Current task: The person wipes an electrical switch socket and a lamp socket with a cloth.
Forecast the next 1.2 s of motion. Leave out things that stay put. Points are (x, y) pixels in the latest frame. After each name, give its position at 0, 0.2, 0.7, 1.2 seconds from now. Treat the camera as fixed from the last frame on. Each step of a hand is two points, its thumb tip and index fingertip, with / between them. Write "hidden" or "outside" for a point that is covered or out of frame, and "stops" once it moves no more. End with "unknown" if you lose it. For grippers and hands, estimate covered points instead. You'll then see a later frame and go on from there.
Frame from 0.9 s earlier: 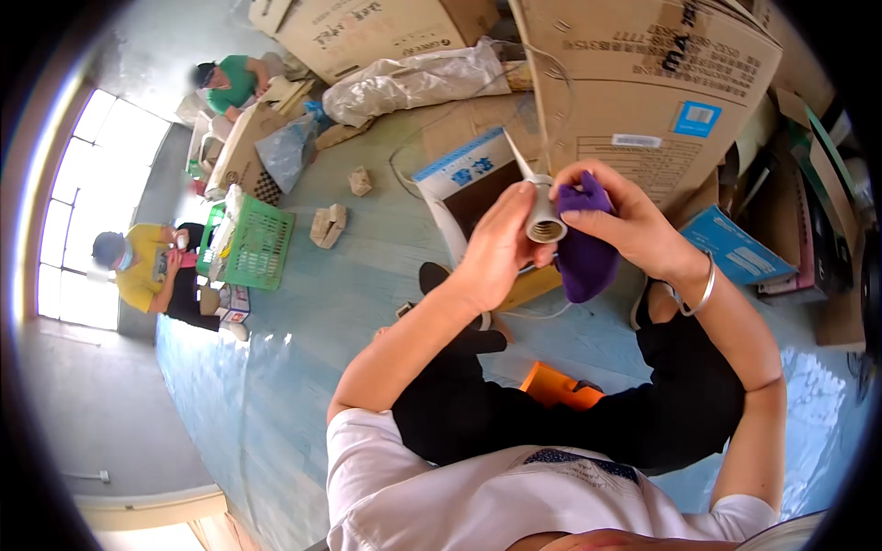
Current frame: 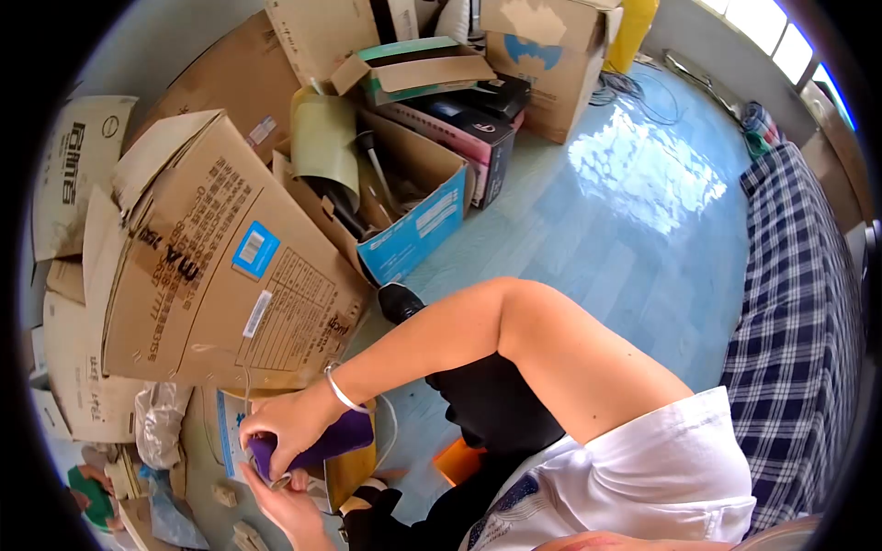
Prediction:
white lamp socket: (273, 478) (274, 475) (255, 459) (250, 447)
purple cloth: (322, 441) (326, 437) (296, 451) (301, 458)
left hand: (240, 463)/(260, 453) (239, 462)/(258, 450) (229, 468)/(235, 439) (234, 461)/(238, 456)
right hand: (281, 481)/(252, 448) (283, 478)/(253, 447) (264, 445)/(252, 448) (242, 426)/(233, 425)

